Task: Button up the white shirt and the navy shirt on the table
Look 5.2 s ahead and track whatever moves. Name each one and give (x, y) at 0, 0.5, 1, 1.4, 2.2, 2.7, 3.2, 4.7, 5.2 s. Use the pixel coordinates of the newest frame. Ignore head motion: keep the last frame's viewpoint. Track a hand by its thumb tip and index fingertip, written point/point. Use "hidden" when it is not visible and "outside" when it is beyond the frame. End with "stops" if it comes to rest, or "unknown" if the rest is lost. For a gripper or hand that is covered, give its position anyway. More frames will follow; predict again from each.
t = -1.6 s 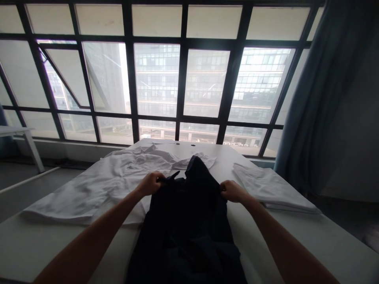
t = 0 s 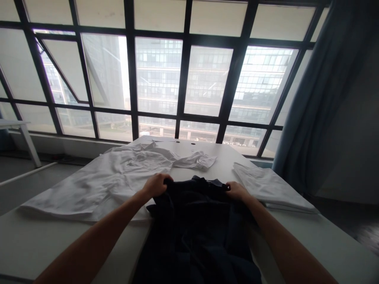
navy shirt: (197, 230) (191, 226) (191, 231) (193, 231) (191, 232) (191, 232) (192, 230) (192, 201) (186, 198)
left hand: (164, 186)/(174, 181) (144, 173)/(148, 170) (176, 185)/(177, 188) (182, 195)/(182, 200) (178, 188)/(175, 182) (178, 185)/(170, 181) (167, 183)/(167, 181) (192, 171)/(191, 164) (187, 188)/(187, 178)
right hand: (225, 192)/(224, 188) (210, 191)/(208, 187) (202, 190)/(202, 189) (204, 181)/(205, 189) (206, 183)/(206, 180) (202, 183)/(206, 183) (208, 186)/(206, 185) (201, 173)/(202, 172) (186, 175)/(189, 175)

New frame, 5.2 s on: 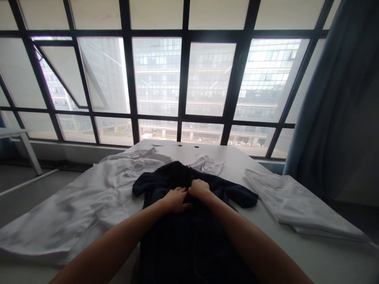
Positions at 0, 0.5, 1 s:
left hand: (192, 207)/(191, 193) (192, 190)/(191, 189) (190, 190)/(193, 192)
right hand: (189, 189)/(193, 188) (196, 190)/(197, 193) (196, 192)/(198, 194)

